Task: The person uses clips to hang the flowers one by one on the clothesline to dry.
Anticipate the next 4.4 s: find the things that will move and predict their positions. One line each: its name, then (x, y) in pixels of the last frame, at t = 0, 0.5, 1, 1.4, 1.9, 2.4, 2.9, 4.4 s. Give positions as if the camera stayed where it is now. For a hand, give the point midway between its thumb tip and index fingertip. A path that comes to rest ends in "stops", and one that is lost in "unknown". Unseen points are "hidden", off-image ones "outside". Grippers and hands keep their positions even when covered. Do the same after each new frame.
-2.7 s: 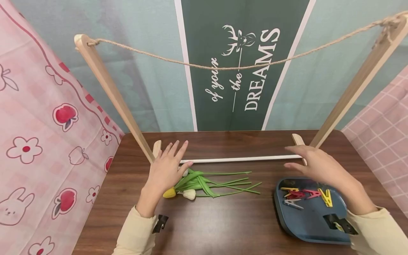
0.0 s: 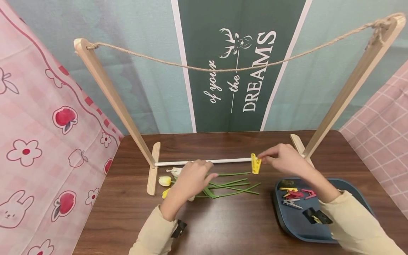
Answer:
large yellow clothespin: (256, 164) (234, 164) (234, 160) (232, 160) (246, 152) (251, 153) (253, 154) (259, 151)
cream-white tulip with green stem: (215, 196) (215, 196) (215, 196) (215, 196) (215, 196) (215, 196) (217, 196) (193, 118)
left hand: (219, 174) (237, 177) (231, 169) (228, 168) (218, 166) (222, 195) (222, 197) (187, 132)
right hand: (267, 160) (246, 160) (243, 158) (243, 162) (258, 154) (263, 155) (264, 157) (273, 152)

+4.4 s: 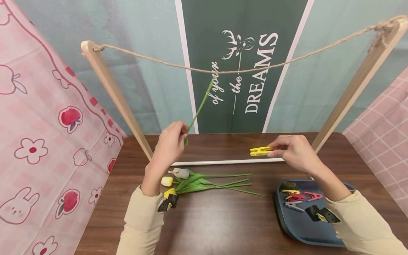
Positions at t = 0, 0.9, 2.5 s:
large yellow clothespin: (261, 151) (255, 142) hidden
cream-white tulip with green stem: (196, 117) (189, 109) hidden
right hand: (274, 152) (268, 141) unknown

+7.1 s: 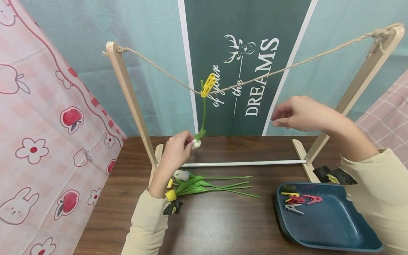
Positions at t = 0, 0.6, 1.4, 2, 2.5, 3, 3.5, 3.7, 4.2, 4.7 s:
large pink-red clothespin: (312, 199) (312, 199) (312, 199) (310, 198) (310, 199) (311, 186) (278, 162) (262, 159) (238, 156) (236, 152)
left hand: (196, 142) (196, 143) (196, 143) (196, 144) (196, 144) (197, 145) (207, 150) (217, 155) (234, 163) (233, 162)
right hand: (278, 123) (305, 151) (317, 189) (323, 203) (323, 205) (317, 190) (283, 168) (268, 165) (249, 157) (249, 154)

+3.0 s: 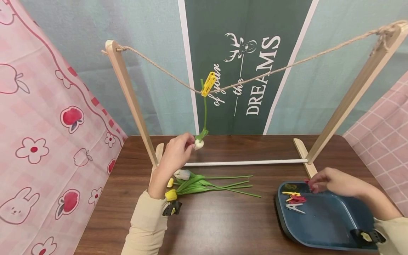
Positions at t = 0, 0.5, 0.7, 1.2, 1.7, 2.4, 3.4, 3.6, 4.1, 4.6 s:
large pink-red clothespin: (312, 186) (279, 162) (263, 159) (238, 156) (236, 152) (233, 152) (254, 150) (256, 150) (258, 150) (264, 149)
left hand: (197, 144) (208, 149) (218, 155) (235, 163) (233, 162) (231, 161) (218, 175) (216, 177) stops
right hand: (318, 189) (284, 168) (269, 165) (250, 157) (250, 153) (247, 150) (266, 149) (268, 149) (270, 150) (276, 150)

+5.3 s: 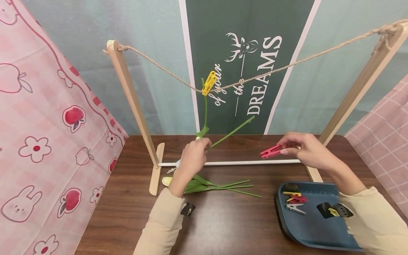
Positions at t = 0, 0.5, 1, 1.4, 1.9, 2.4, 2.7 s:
large pink-red clothespin: (272, 152) (271, 152) (266, 142) (256, 119) (244, 92) (236, 79) hidden
pale blue tulip with green stem: (212, 146) (208, 133) (207, 132) (207, 133) (207, 132) (207, 131) hidden
left hand: (212, 150) (210, 137) stops
right hand: (286, 152) (285, 152) (280, 141) (271, 116) (259, 87) (250, 72) unknown

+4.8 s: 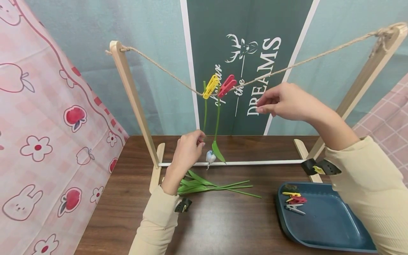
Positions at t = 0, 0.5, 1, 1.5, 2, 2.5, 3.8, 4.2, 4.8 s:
small dark red clothespin: (298, 200) (298, 200) (298, 200) (298, 200) (297, 199) (297, 197) (298, 182) (277, 172) (247, 161)
left hand: (208, 140) (206, 141) (207, 142) (206, 143) (206, 143) (205, 144) (207, 147) (212, 149) (227, 159)
right hand: (263, 109) (273, 128) (287, 153) (300, 177) (303, 196) (301, 200) (306, 184) (285, 175) (258, 163)

